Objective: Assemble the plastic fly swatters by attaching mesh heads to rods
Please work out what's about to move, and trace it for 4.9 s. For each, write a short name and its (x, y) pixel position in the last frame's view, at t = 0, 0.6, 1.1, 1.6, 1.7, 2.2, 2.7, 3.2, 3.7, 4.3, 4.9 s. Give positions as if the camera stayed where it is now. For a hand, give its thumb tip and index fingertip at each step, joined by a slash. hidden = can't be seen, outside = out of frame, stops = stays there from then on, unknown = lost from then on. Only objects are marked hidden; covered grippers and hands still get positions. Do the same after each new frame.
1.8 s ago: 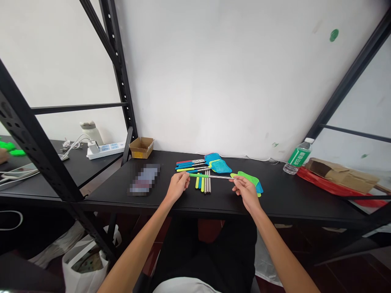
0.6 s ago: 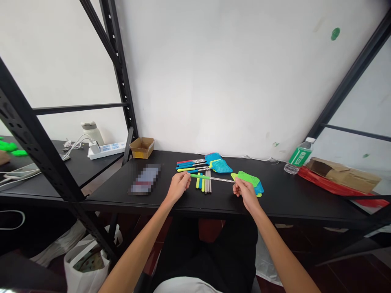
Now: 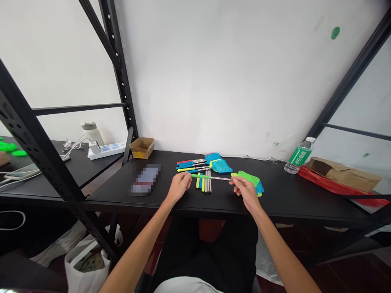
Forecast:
right hand: (233, 179)/(231, 178) (234, 179)/(232, 180) (234, 178)/(233, 184) (235, 177)/(235, 188) (235, 177)/(236, 189) (235, 177)/(232, 185) (234, 179)/(232, 177) (234, 178)/(233, 182) (235, 177)/(234, 187) (236, 177)/(238, 190) (233, 179)/(231, 177)

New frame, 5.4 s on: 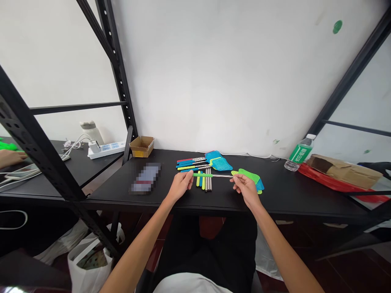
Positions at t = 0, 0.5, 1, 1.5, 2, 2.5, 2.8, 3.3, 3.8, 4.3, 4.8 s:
left hand: (193, 171)/(191, 185) (193, 171)/(191, 184) (193, 172)/(192, 184) (194, 172)/(193, 183) (193, 171)/(192, 183) (192, 171)/(186, 188) (192, 171)/(184, 188) (191, 171)/(186, 188) (193, 171)/(191, 186) (194, 172)/(194, 184) (196, 174)/(195, 185)
right hand: (233, 177)/(233, 177) (234, 176)/(234, 182) (234, 175)/(234, 185) (234, 175)/(236, 187) (235, 175)/(234, 185) (235, 175)/(236, 186) (237, 176)/(238, 188) stops

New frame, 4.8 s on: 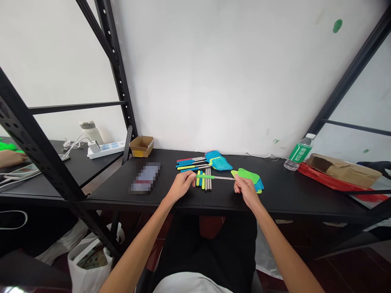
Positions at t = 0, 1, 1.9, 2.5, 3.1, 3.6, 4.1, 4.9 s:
green mesh swatter head: (249, 175) (249, 175) (244, 178) (245, 179) (249, 175) (252, 171) (251, 170) (250, 162)
left hand: (195, 174)/(195, 185) (203, 182)/(202, 180) (202, 180)/(201, 184) (201, 180)/(201, 184) (202, 180)/(201, 184) (201, 179)/(201, 184) (199, 177)/(199, 182) (199, 176)/(198, 181)
right hand: (235, 175)/(239, 190) (230, 178)/(228, 186) (241, 186)/(246, 178) (241, 187)/(248, 181) (245, 182)/(254, 167) (247, 175)/(260, 162) (244, 174)/(255, 161) (255, 167)/(254, 161)

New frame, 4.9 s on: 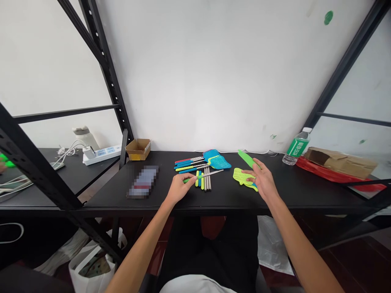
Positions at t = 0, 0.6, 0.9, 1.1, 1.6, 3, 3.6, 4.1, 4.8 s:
metal rod with green handle: (203, 176) (203, 175) (202, 175) (203, 176) (205, 177) (203, 177) (203, 177) (203, 178) (188, 175)
green mesh swatter head: (247, 160) (255, 159) (244, 169) (241, 171) (240, 170) hidden (243, 169) (244, 171) (229, 175)
left hand: (196, 177)/(196, 181) (195, 177)/(195, 182) (195, 177)/(195, 182) (196, 177)/(196, 182) (197, 178)/(197, 183) (195, 177)/(195, 185) (195, 178)/(195, 185) (195, 178)/(195, 184) (175, 172)/(174, 175)
right hand: (252, 164)/(251, 158) (255, 164)/(251, 168) (249, 167)/(246, 167) stops

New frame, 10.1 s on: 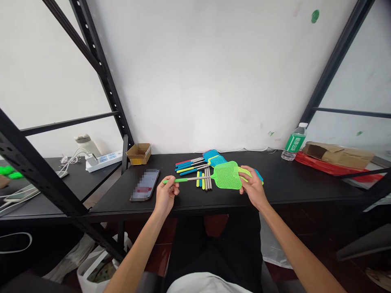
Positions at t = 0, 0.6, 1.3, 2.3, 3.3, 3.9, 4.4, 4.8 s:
right hand: (240, 177)/(241, 168) (240, 177)/(238, 172) (238, 177)/(237, 174) (239, 178)/(237, 171) (240, 176)/(238, 166) (238, 179)/(236, 172) (237, 178)/(236, 178) (237, 177)/(237, 168)

